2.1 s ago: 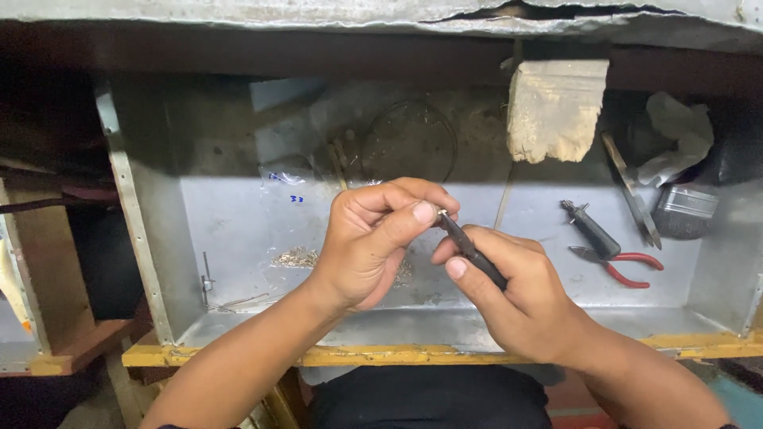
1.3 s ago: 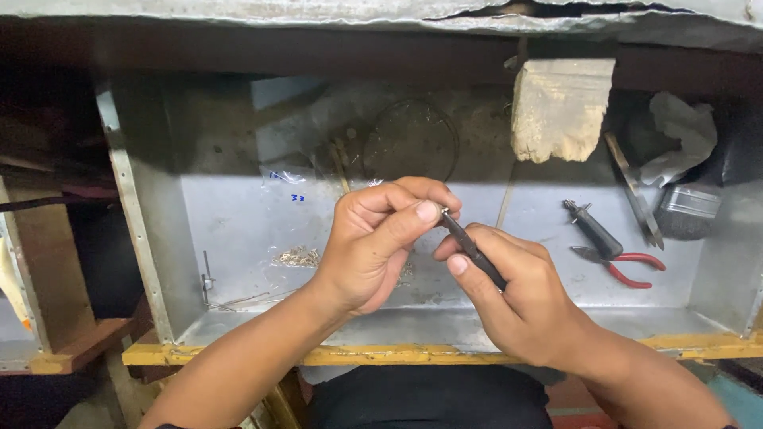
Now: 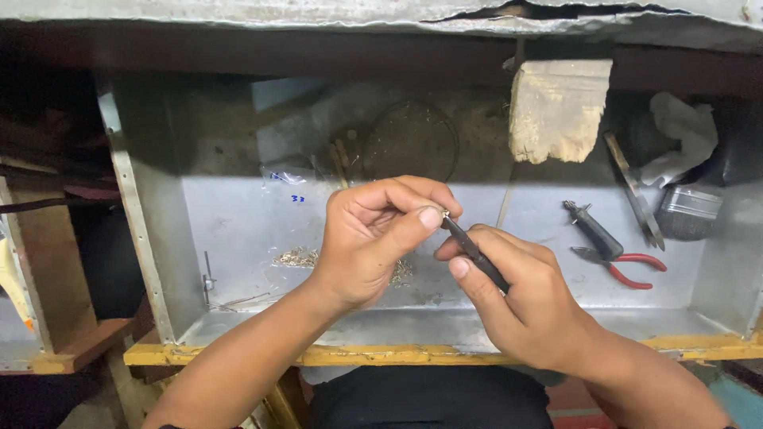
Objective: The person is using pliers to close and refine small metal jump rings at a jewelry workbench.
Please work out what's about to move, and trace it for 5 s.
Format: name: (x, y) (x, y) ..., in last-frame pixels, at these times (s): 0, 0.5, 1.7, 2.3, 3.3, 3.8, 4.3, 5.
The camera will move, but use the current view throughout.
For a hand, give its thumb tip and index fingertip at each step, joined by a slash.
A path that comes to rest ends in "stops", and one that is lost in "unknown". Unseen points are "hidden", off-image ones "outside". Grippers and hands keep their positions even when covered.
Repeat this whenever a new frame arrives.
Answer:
dark pointed pliers with red handles: (470, 248) (469, 250) (472, 252) (475, 255) (543, 279) (539, 273) (542, 268) (474, 260)
small linked metal ring piece: (445, 213) (442, 220) (449, 219) (452, 224) (474, 260) (482, 261) (478, 258) (445, 237)
left hand: (434, 215)/(436, 222) (430, 219)/(431, 229) (437, 227)/(440, 224) (443, 234)/(440, 221) (469, 268)/(466, 255) (480, 267)/(479, 257) (464, 270)/(468, 261) (439, 247)/(435, 247)
right hand: (459, 263)/(454, 265) (455, 262)/(449, 267) (461, 267)/(446, 253) (465, 262)/(455, 254) (481, 263)/(490, 254) (499, 253)/(497, 251) (499, 252)/(495, 250) (456, 250)/(456, 237)

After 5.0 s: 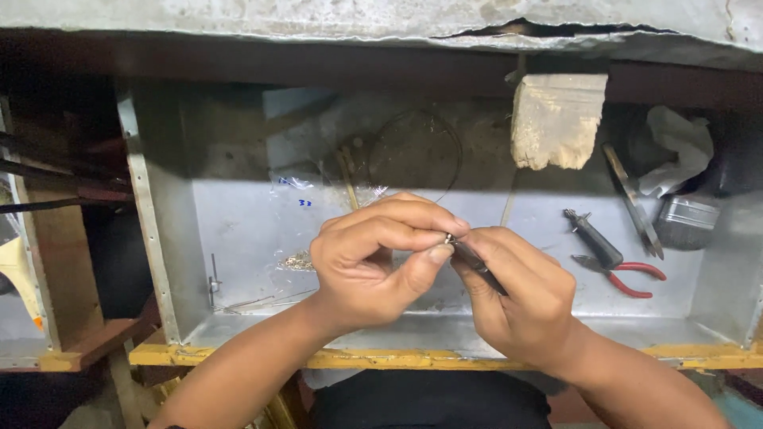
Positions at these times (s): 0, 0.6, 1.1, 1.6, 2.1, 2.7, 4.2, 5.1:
dark pointed pliers with red handles: (477, 263) (479, 262) (480, 260) (486, 262) (489, 260) (487, 254) (492, 269) (524, 256)
small linked metal ring piece: (449, 240) (453, 238) (453, 234) (456, 234) (454, 232) (450, 229) (459, 249) (464, 233)
left hand: (444, 248)/(441, 248) (444, 257)/(444, 243) (445, 245)/(442, 241) (447, 255)/(451, 234) (444, 252)/(441, 238) (433, 233)/(429, 242) (456, 254)/(463, 248) (453, 239)/(464, 227)
right hand: (460, 254)/(460, 241) (461, 250)/(459, 243) (467, 246)/(464, 236) (479, 262)/(475, 246) (485, 261)/(481, 248) (492, 249)/(479, 238) (488, 265)/(478, 252) (495, 247)/(482, 228)

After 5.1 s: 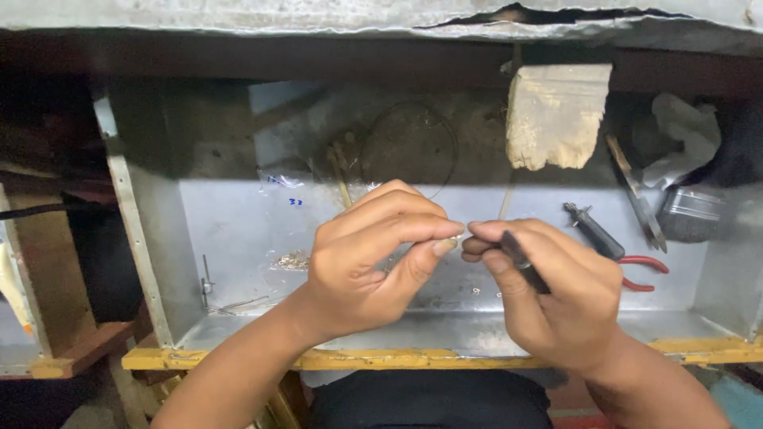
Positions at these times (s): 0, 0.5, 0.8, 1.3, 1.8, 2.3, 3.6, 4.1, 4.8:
dark pointed pliers with red handles: (521, 259) (532, 260) (537, 288) (474, 308) (457, 303) (455, 306) (453, 304) (449, 309) (461, 306)
small linked metal ring piece: (457, 237) (474, 255) (478, 265) (431, 262) (439, 272) (442, 283) (438, 279) (434, 283) (429, 262)
left hand: (444, 244)/(457, 230) (460, 255)/(473, 246) (471, 264)/(475, 259) (421, 254)/(434, 252) (425, 263)/(440, 263) (429, 275)/(444, 277) (428, 269)/(441, 275) (429, 270)/(439, 281) (422, 251)/(433, 253)
right hand: (490, 249)/(477, 229) (491, 249)/(489, 259) (497, 266)/(500, 261) (455, 326)/(422, 309) (445, 333)/(411, 317) (444, 337)/(418, 334) (443, 332)/(421, 336) (439, 332)/(432, 344) (446, 332)/(418, 322)

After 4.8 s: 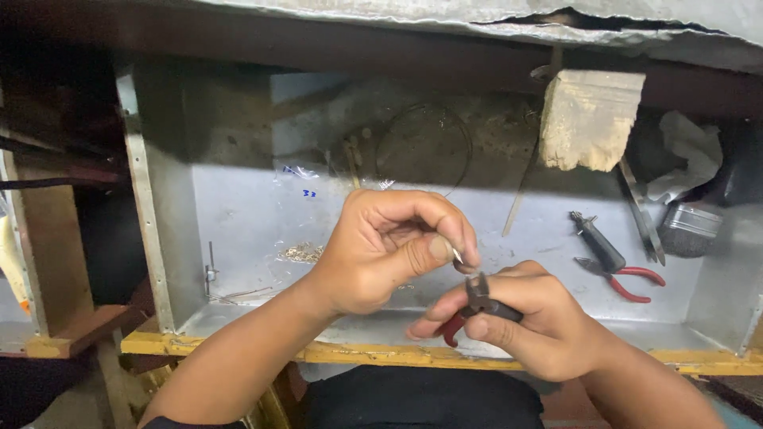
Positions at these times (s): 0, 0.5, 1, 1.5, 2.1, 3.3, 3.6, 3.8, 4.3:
dark pointed pliers with red handles: (480, 302) (536, 250) (541, 232) (540, 232) (584, 276) (523, 233) hidden hidden hidden
small linked metal ring piece: (457, 255) (488, 248) (496, 247) (495, 245) (528, 287) hidden hidden hidden hidden
left hand: (451, 244)/(459, 247) (480, 240)/(481, 251) (486, 246)/(491, 242) (488, 245)/(492, 238) (462, 201)/(462, 206) (393, 251)/(399, 262) (400, 239)/(405, 243) (405, 240)/(405, 235) (403, 244)/(403, 246)
right hand: (466, 326)/(435, 316) (486, 261)/(491, 257) (503, 253)/(498, 256) (500, 249)/(497, 254) (539, 298)/(542, 292) (487, 254)/(490, 276) unknown

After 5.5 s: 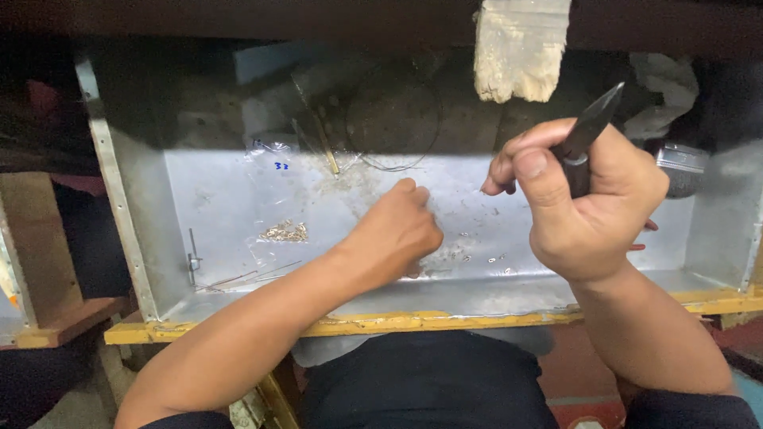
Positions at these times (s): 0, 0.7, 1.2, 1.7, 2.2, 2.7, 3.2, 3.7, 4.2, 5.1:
dark pointed pliers with red handles: (578, 145) (566, 145) (569, 142) (560, 147) (539, 155) (484, 173) (464, 170) (466, 178) (464, 203) (462, 202)
small metal jump ring: hidden hidden hidden hidden hidden (425, 157) (425, 164) (429, 164) (429, 186) (427, 179)
left hand: (413, 256)/(406, 257) (405, 228)/(395, 226) (386, 176)/(382, 188) (391, 203)/(384, 212) (397, 209)/(392, 223) (418, 158)/(419, 171) (413, 153)/(416, 167) (417, 159)/(419, 162) (427, 186)/(427, 177) (424, 177)/(430, 171)
right hand: (527, 141)/(515, 159) (515, 143)/(510, 162) (523, 140)/(518, 151) (512, 143)/(505, 163) (491, 155)/(487, 166) (466, 166)/(461, 161) (497, 146)/(458, 150) (463, 170)/(451, 166) (445, 195)/(439, 182) (439, 196)/(436, 182)

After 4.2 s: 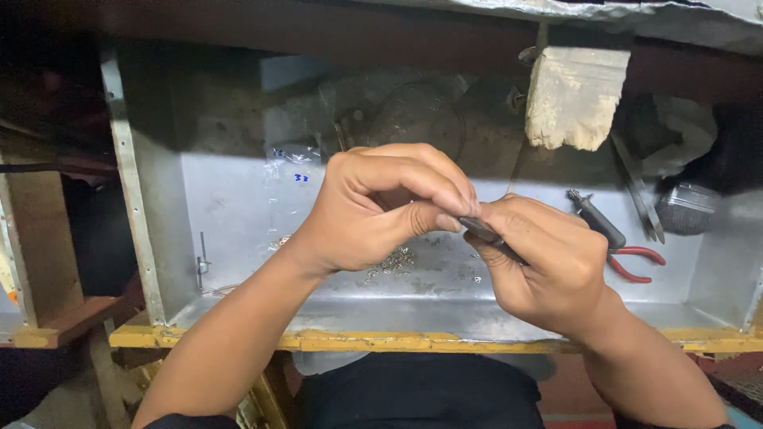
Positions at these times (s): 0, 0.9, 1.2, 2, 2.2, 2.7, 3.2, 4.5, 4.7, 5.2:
dark pointed pliers with red handles: (490, 235) (488, 234) (487, 235) (531, 223) (525, 219) (518, 218) (510, 237) (495, 242) stops
small metal jump ring: (459, 218) (458, 211) (456, 209) (516, 183) (509, 181) (500, 180) (480, 208) (462, 222) (462, 228) (459, 230)
small metal jump ring: hidden hidden hidden hidden hidden hidden (465, 200) (461, 218) (460, 225) (456, 227)
left hand: (462, 222)/(463, 214) (460, 213)/(466, 207) (458, 212)/(464, 205) (424, 221)/(421, 228) (398, 246)/(400, 252) (391, 245)/(401, 259) (461, 200)/(456, 178) (460, 214)/(467, 219) (458, 220)/(468, 224) (459, 221)/(457, 232)
right hand: (471, 225)/(466, 211) (465, 226)/(463, 212) (468, 228)/(465, 215) (501, 211)/(495, 202) (500, 211)/(494, 200) (493, 212)/(489, 202) (484, 222)/(478, 222) (476, 240)/(469, 237) (474, 248)/(473, 241) (474, 247)/(467, 241)

